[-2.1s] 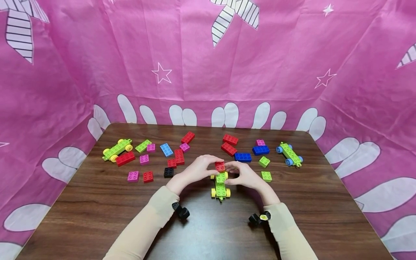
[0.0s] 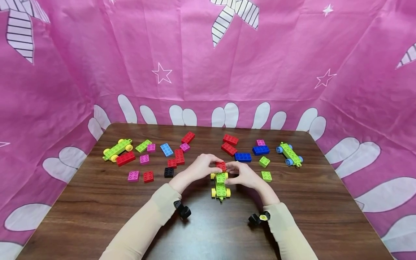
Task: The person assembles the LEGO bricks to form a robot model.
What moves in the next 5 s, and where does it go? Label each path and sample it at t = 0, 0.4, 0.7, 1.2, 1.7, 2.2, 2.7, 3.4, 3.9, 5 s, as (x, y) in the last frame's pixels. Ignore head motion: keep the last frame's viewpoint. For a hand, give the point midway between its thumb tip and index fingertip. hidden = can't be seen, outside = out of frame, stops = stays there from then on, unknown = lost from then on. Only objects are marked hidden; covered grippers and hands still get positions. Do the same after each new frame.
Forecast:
green toy car with yellow wheels and stacked bricks: (221, 185) (221, 185) (221, 185) (221, 185) (221, 185) (221, 185) (221, 185) (220, 184) (221, 184) (219, 162)
red square brick: (221, 167) (221, 167) (221, 167) (221, 167) (221, 167) (221, 166) (221, 166) (220, 166) (221, 166) (220, 147)
left hand: (227, 167) (227, 167) (227, 167) (227, 168) (227, 168) (227, 168) (224, 170) (223, 174) (223, 173) (222, 151)

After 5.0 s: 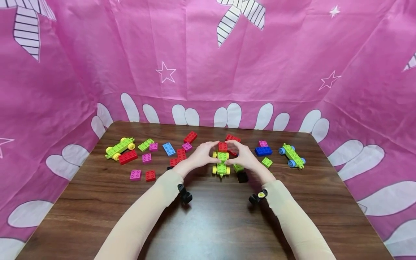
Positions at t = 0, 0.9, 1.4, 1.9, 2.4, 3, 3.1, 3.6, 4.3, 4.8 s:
left hand: (225, 152) (225, 152) (222, 152) (204, 150) (168, 142) (138, 141) (135, 141) (124, 144) (121, 146) (123, 138)

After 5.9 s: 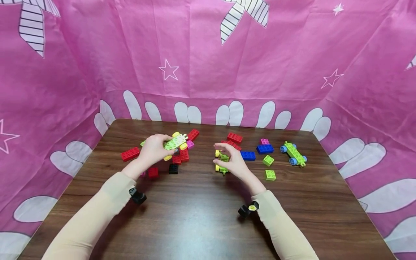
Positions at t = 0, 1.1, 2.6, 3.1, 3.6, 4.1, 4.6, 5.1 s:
green car base with yellow wheels: (173, 144) (196, 174) (196, 184) (197, 184) (196, 184) (198, 184) (200, 184) (201, 182)
left hand: (177, 145) (200, 179) (200, 183) (198, 181) (196, 183) (198, 183) (201, 183) (202, 182)
right hand: (218, 154) (208, 171) (207, 178) (210, 178) (211, 182) (209, 181) (208, 180) (206, 182)

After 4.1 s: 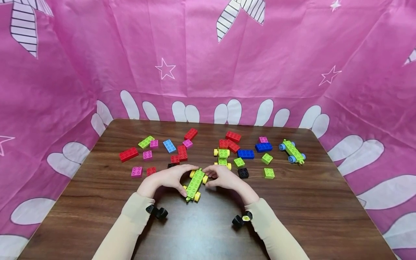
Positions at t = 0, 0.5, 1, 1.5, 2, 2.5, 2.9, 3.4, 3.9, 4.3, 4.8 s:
left hand: (196, 183) (199, 182) (200, 181) (201, 181) (201, 181) (195, 159) (192, 147) (192, 143) (192, 143) (193, 143) (197, 140)

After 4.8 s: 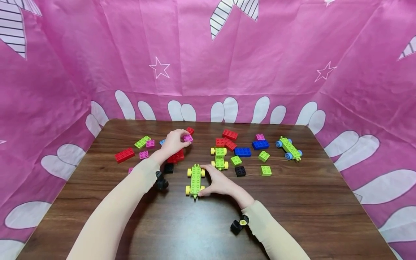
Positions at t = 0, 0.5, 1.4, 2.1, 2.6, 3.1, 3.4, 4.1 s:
pink square brick: (188, 139) (193, 150) (195, 170) stops
left hand: (193, 139) (199, 150) (201, 173) stops

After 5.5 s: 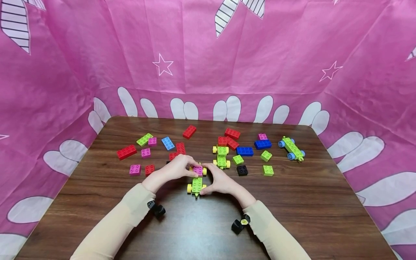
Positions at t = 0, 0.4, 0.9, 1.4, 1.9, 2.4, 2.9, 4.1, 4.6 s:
left hand: (203, 173) (202, 171) (177, 151) (149, 141) stops

